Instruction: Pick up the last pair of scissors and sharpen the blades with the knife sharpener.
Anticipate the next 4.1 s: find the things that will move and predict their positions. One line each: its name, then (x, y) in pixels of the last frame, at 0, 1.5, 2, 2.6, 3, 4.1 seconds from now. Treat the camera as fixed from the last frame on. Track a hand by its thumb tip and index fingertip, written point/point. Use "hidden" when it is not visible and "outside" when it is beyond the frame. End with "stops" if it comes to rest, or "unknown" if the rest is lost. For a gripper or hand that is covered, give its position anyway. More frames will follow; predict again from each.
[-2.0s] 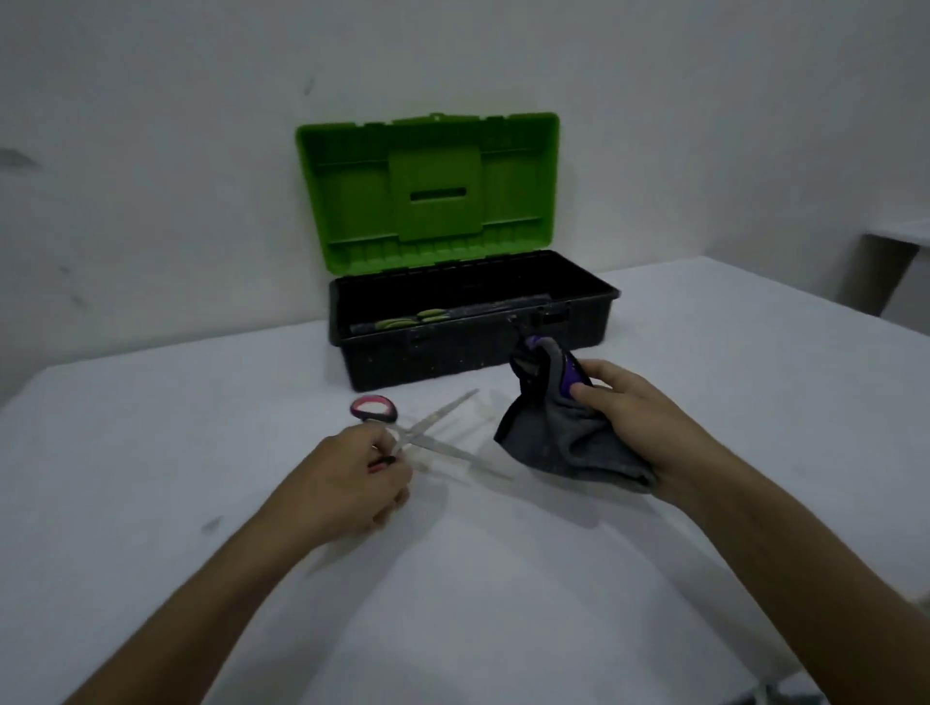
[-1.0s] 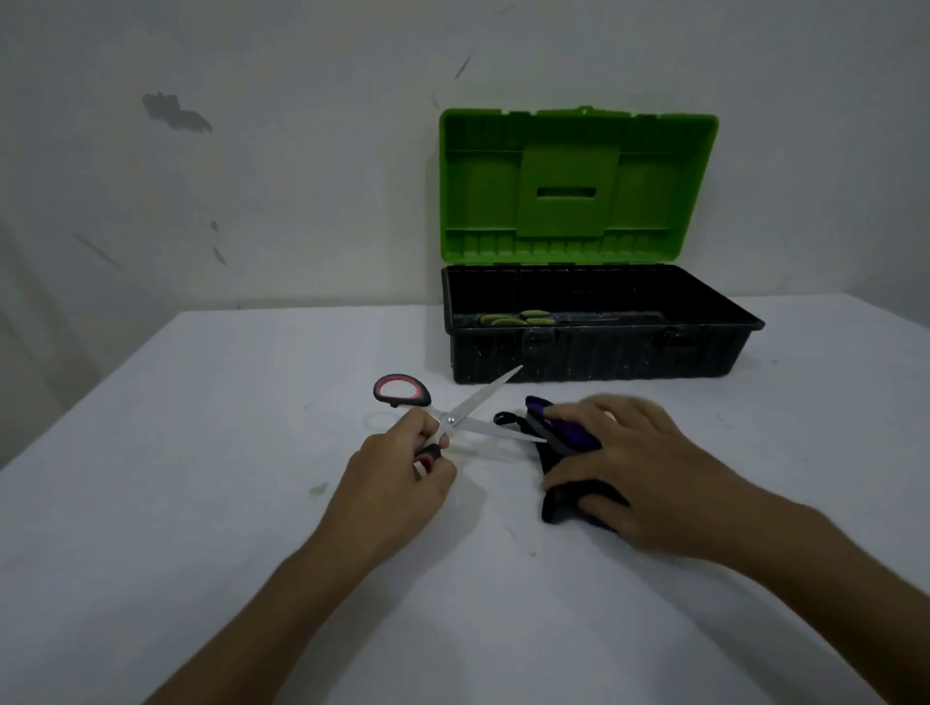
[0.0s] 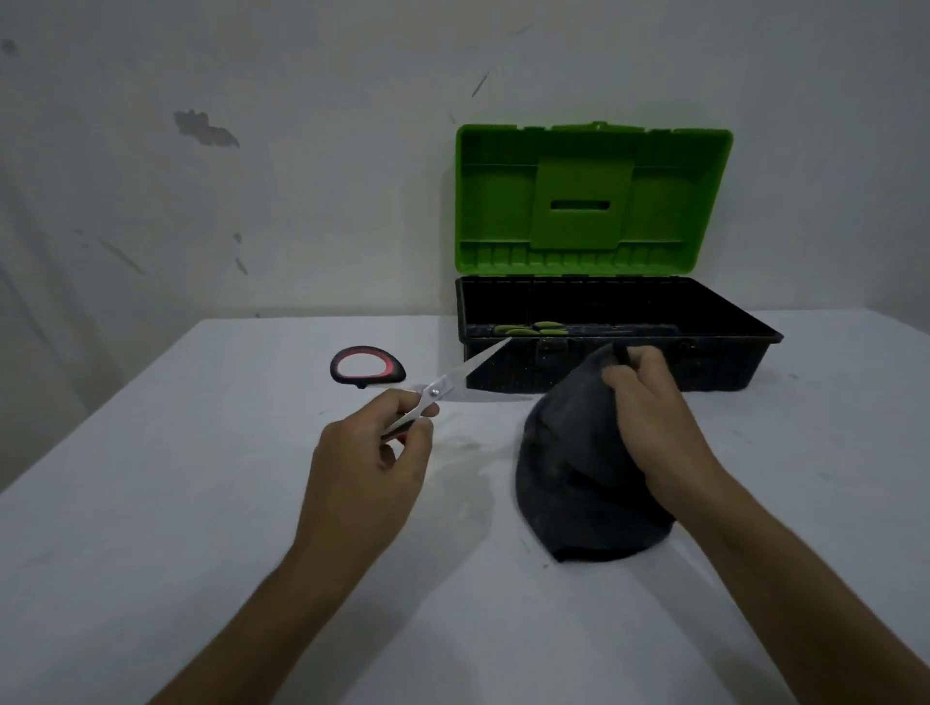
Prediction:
red and black handled scissors: (433, 391) (432, 394) (426, 401) (432, 401) (386, 376) (473, 429)
dark grey and purple cloth: (584, 458) (530, 430) (512, 445) (481, 415) (551, 441) (537, 436)
left hand: (422, 416)/(438, 406) (416, 415)/(430, 428) (413, 422)/(431, 439) (418, 417)/(420, 449) (370, 402)/(396, 405) (448, 445)/(480, 451)
right hand: (612, 358)/(602, 357) (536, 445)/(494, 380) (522, 483)/(468, 423) (481, 455)/(456, 390) (570, 424)/(536, 382) (558, 435)/(506, 410)

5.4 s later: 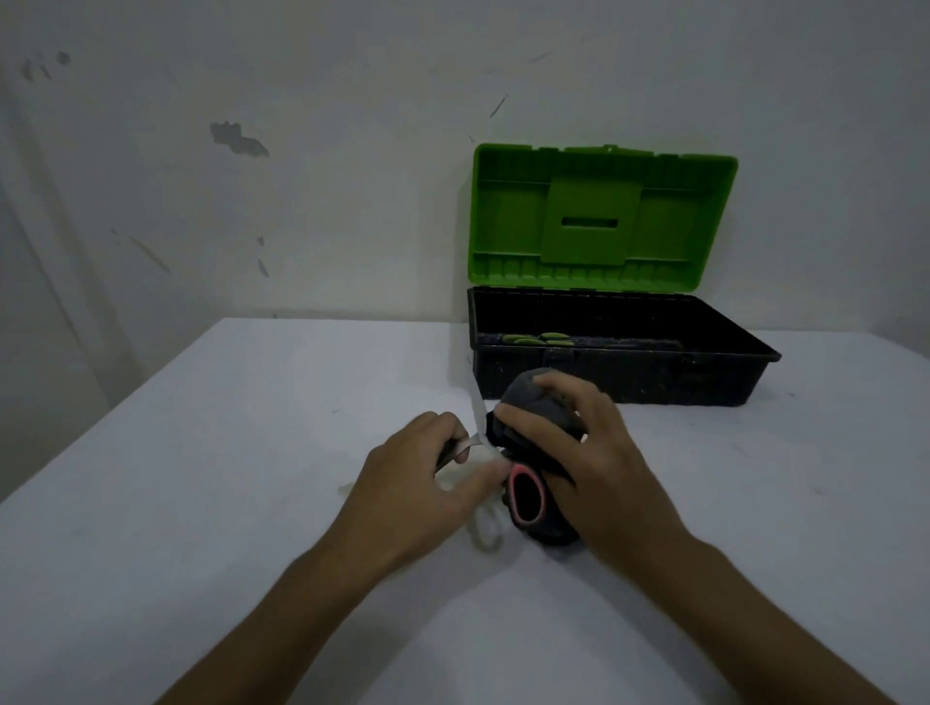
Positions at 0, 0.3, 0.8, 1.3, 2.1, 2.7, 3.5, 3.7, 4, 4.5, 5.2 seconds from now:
red and black handled scissors: (484, 442) (486, 443) (491, 453) (477, 451) (467, 449) (474, 446) (478, 432) (492, 449) (474, 452) (435, 429) (383, 449)
dark grey and purple cloth: (541, 443) (565, 433) (556, 419) (536, 432) (558, 422) (578, 430) (586, 440) (545, 413) (516, 443) (479, 424) (458, 446)
left hand: (502, 458)/(457, 466) (509, 466)/(459, 470) (518, 485)/(464, 483) (510, 482)/(452, 482) (495, 464)/(438, 484) (500, 471)/(454, 479) (494, 473)/(482, 451) (508, 467)/(498, 474) (493, 467)/(484, 469) (453, 435)/(424, 463) (400, 466)/(375, 485)
right hand: (528, 452)/(511, 406) (587, 423)/(559, 378) (561, 436)/(538, 406) (528, 462)/(507, 436) (570, 446)/(555, 377) (586, 439)/(567, 387) (580, 394)/(596, 361) (554, 413)/(541, 351) (510, 443)/(476, 408) (465, 391)/(449, 373) (462, 403)/(423, 383)

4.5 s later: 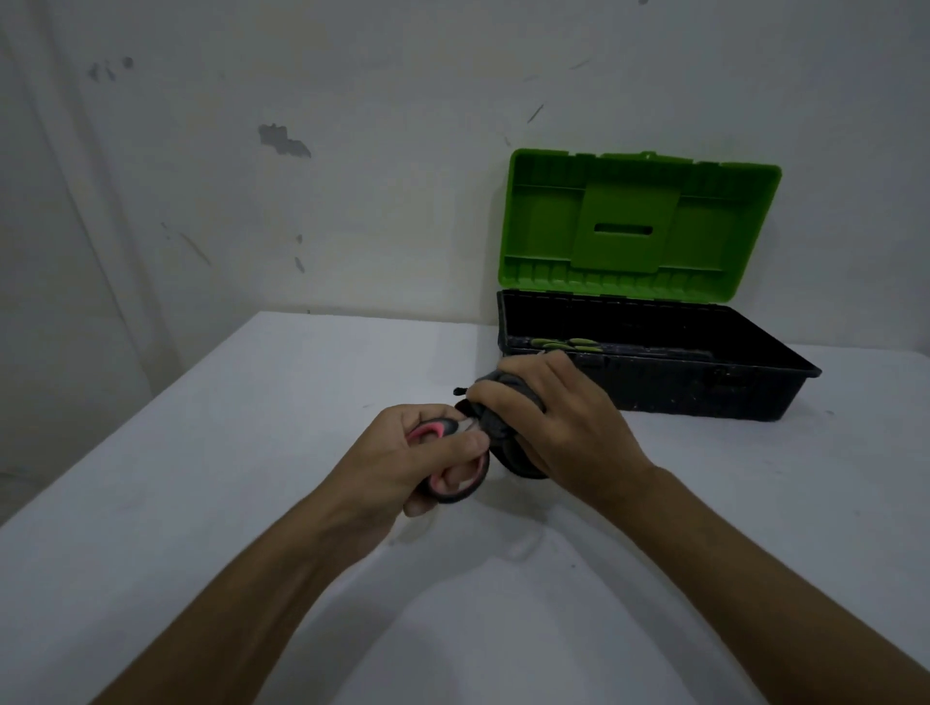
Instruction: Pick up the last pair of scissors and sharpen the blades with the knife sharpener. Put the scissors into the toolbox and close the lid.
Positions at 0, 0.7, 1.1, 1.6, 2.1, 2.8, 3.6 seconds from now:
red and black handled scissors: (469, 427) (418, 445) (386, 435) (374, 327) (601, 280) (630, 333) hidden
dark grey and purple cloth: (504, 426) (483, 447) (449, 428) (452, 487) stops
green toolbox lid: (628, 227) (628, 227) (628, 227) (628, 227) (628, 227) (628, 227) (652, 309)
left hand: (487, 434)/(459, 460) (434, 462)/(410, 479) (403, 449)/(381, 465) (387, 340)/(373, 369) (585, 275)/(593, 303) (624, 158)/(611, 155) (622, 319)/(611, 316)
right hand: (498, 392)/(483, 374) (494, 404)/(456, 383) (452, 415)/(402, 387) (430, 365)/(420, 378) (628, 286)/(623, 283) (645, 188)/(656, 139) (707, 325)/(705, 330)

